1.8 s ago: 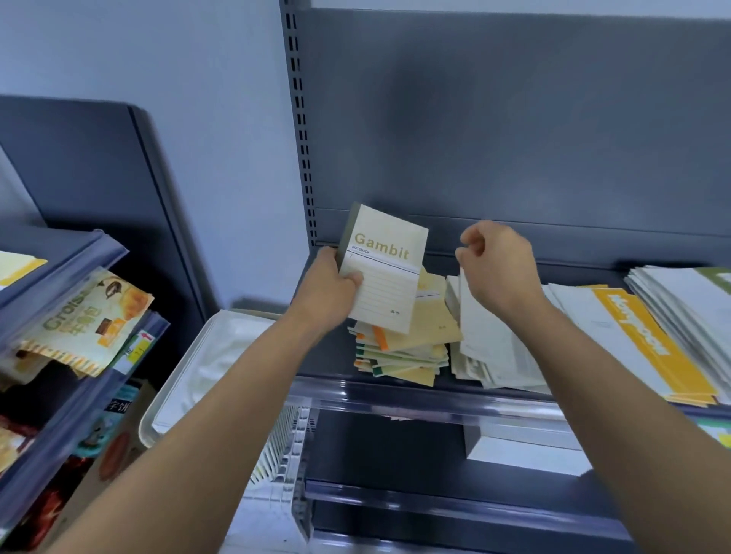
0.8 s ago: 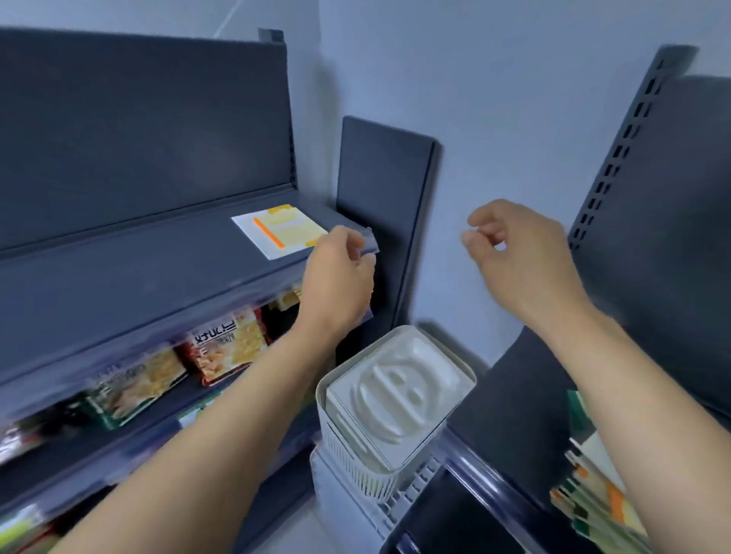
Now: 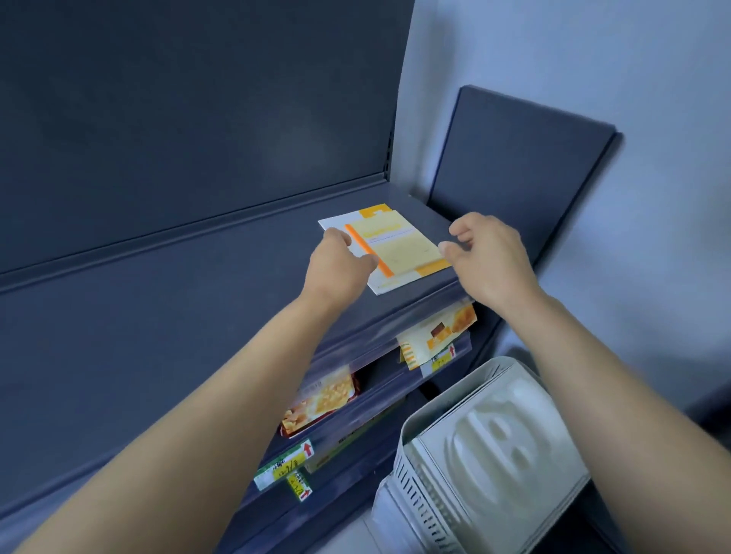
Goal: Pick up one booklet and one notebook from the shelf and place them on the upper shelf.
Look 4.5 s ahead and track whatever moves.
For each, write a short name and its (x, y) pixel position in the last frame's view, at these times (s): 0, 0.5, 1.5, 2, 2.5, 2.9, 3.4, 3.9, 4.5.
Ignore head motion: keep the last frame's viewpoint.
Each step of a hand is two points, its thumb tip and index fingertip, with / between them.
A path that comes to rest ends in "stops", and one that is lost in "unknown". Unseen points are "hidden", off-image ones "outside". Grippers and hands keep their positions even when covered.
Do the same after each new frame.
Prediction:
yellow Gambit booklet with orange spine: (394, 242) (394, 243) (328, 248) (352, 215) (547, 308) outside hidden hidden outside
white notebook with yellow band: (385, 249) (384, 254) (383, 255) (413, 198) (711, 349) hidden hidden hidden hidden
left hand: (373, 250)/(349, 236) (386, 238)/(379, 238) (306, 259)/(320, 250) (322, 235)/(330, 218) (492, 303)/(499, 306) outside unknown
right hand: (445, 239)/(451, 224) (418, 238)/(431, 225) (391, 250)/(409, 243) (449, 197)/(437, 193) outside unknown

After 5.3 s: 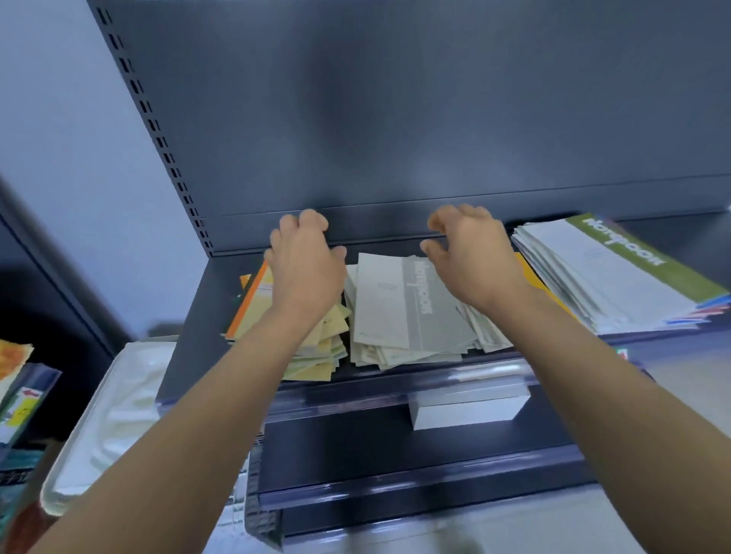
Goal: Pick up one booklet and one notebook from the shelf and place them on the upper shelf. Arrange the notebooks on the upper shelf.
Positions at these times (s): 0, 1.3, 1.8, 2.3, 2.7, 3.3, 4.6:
stack of large green-banded notebooks: (617, 274) (628, 273) (599, 279) (604, 272) (644, 236) (680, 226) (674, 236)
left hand: (336, 242)/(323, 222) (615, 263)/(578, 260) (610, 255)/(567, 263) (635, 236)/(583, 252) (680, 203)/(650, 168) (702, 205)/(687, 161) (671, 200)/(663, 201)
right hand: (426, 232)/(433, 219) (661, 249)/(657, 224) (643, 263)/(621, 228) (644, 259)/(613, 234) (665, 185)/(636, 149) (729, 139)/(687, 151) (681, 159)/(687, 166)

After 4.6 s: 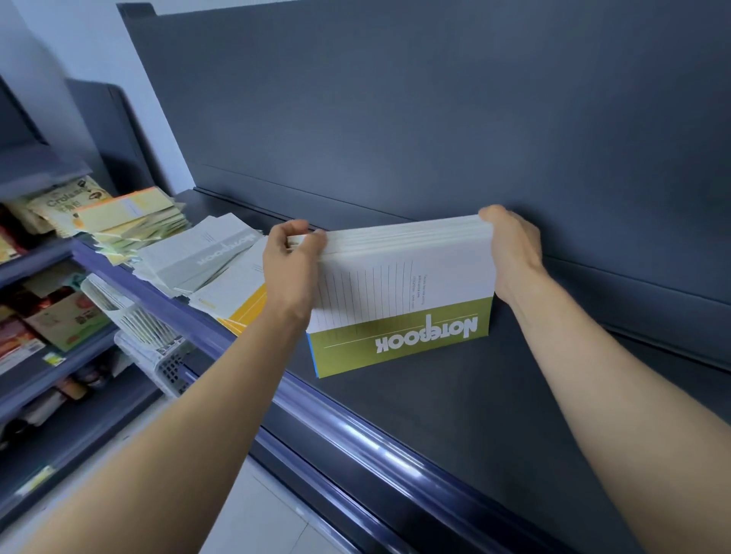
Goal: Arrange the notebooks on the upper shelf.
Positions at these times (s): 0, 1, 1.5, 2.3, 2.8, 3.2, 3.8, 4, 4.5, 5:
stack of large green-banded notebooks: (400, 297) (405, 298) (397, 295) (367, 245) (362, 254) (385, 287) (417, 338) (416, 346) stops
left hand: (320, 231)/(312, 228) (302, 232)/(315, 240) (426, 266)/(399, 234) (358, 252)/(359, 227) (348, 285)/(360, 252) (379, 278)/(389, 282) (408, 317)/(398, 321) (404, 323)/(399, 325) (405, 328)/(398, 325) (351, 278)/(326, 282)
right hand: (481, 216)/(484, 226) (488, 219)/(478, 224) (490, 201)/(473, 232) (417, 221)/(437, 210) (389, 271)/(425, 250) (429, 267)/(437, 279) (451, 315)/(470, 335) (452, 323)/(474, 341) (448, 324)/(475, 346) (413, 271)/(441, 269)

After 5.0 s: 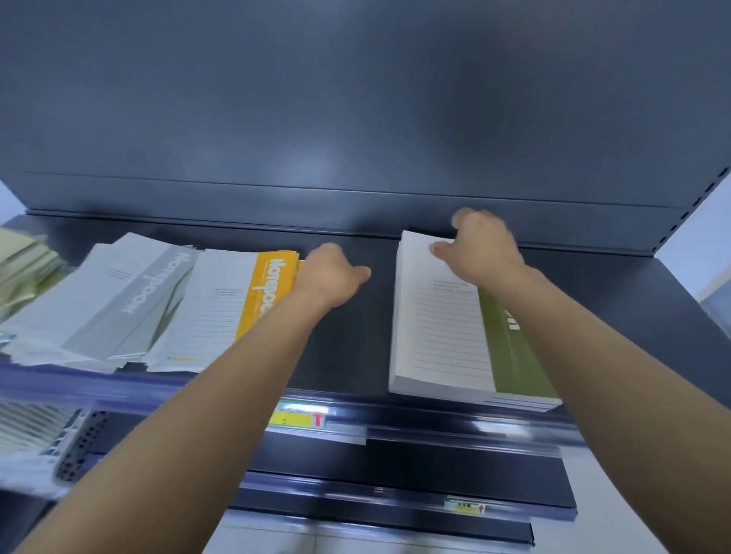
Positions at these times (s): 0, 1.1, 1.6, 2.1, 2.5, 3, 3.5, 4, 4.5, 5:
white notebook with yellow band: (226, 306) (212, 300) (210, 299) (269, 233) (256, 247) (261, 245) (285, 244) (306, 311) (306, 319) (299, 309)
stack of yellow-banded notebooks: (226, 311) (216, 304) (215, 301) (271, 229) (260, 239) (265, 239) (287, 242) (308, 314) (308, 321) (306, 315)
left hand: (366, 268)/(345, 281) (200, 301)/(192, 287) (207, 286)/(197, 282) (250, 228)/(240, 214) (267, 232)/(239, 197) (272, 235)/(245, 199) (271, 250)/(261, 224) (292, 297)/(291, 295) (286, 305)/(277, 297) (224, 274)/(212, 281)
right hand: (434, 242)/(458, 233) (243, 278)/(264, 275) (224, 291)/(245, 284) (291, 242)/(303, 218) (261, 204)/(315, 191) (303, 172)/(326, 176) (300, 259)/(313, 233) (318, 309)/(336, 299) (320, 313)/(350, 304) (304, 268)/(309, 272)

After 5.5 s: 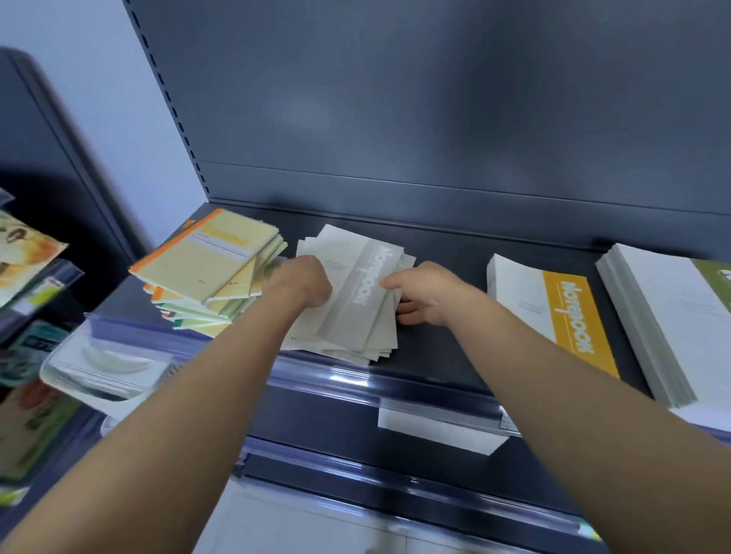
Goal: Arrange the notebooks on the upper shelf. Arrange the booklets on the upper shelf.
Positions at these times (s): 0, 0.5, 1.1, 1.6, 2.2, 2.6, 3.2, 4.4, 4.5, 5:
yellow Gambit booklet with orange spine: (208, 254) (208, 254) (208, 254) (208, 254) (208, 254) (208, 254) (208, 254) (208, 254) (208, 254) (238, 258)
stack of grey-banded notebooks: (346, 292) (360, 295) (398, 269) (413, 219) (395, 239) (398, 238) (404, 249) (395, 301) stops
stack of small Gambit booklets: (211, 274) (211, 274) (211, 274) (211, 274) (211, 274) (211, 274) (211, 274) (211, 274) (211, 274) (233, 278)
left hand: (319, 282)/(309, 285) (347, 272)/(325, 273) (386, 253)/(375, 251) (391, 240)/(378, 213) (403, 240)/(382, 187) (386, 245)/(369, 211) (387, 239)/(376, 240) (312, 225)/(307, 223) (261, 210)/(255, 203) (219, 240)/(215, 269)
right hand: (380, 286)/(383, 281) (396, 283)/(400, 279) (416, 271)/(423, 263) (442, 233)/(450, 199) (459, 161)/(446, 184) (437, 172)/(440, 193) (435, 264)/(439, 256) (389, 247)/(394, 254) (335, 239)/(355, 244) (225, 245)/(238, 263)

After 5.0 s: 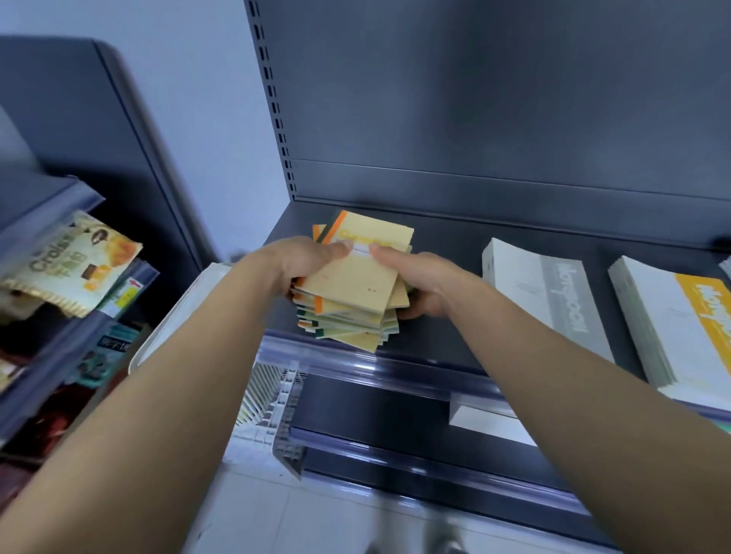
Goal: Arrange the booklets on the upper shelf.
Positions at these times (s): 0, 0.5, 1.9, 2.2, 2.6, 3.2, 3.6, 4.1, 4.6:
yellow Gambit booklet with orange spine: (358, 263) (357, 258) (372, 270) (365, 282) (365, 283) (369, 286) (368, 286) (372, 287) (375, 288)
stack of small Gambit booklets: (354, 283) (356, 277) (359, 251) (352, 259) (358, 252) (360, 259) (358, 259) (363, 260) (366, 261)
left hand: (357, 246)/(340, 274) (365, 235)/(344, 269) (352, 277)/(354, 222) (350, 299)/(355, 235) (360, 285)/(336, 183) (364, 279)/(329, 197) (371, 293)/(353, 211) (368, 301)/(349, 227) (371, 300)/(358, 225)
right hand: (364, 251)/(372, 270) (357, 244)/(369, 260) (352, 264)/(401, 209) (356, 228)/(397, 202) (393, 170)/(410, 179) (416, 179)/(377, 208) (420, 180)/(370, 205) (425, 180)/(369, 207) (432, 184)/(375, 207)

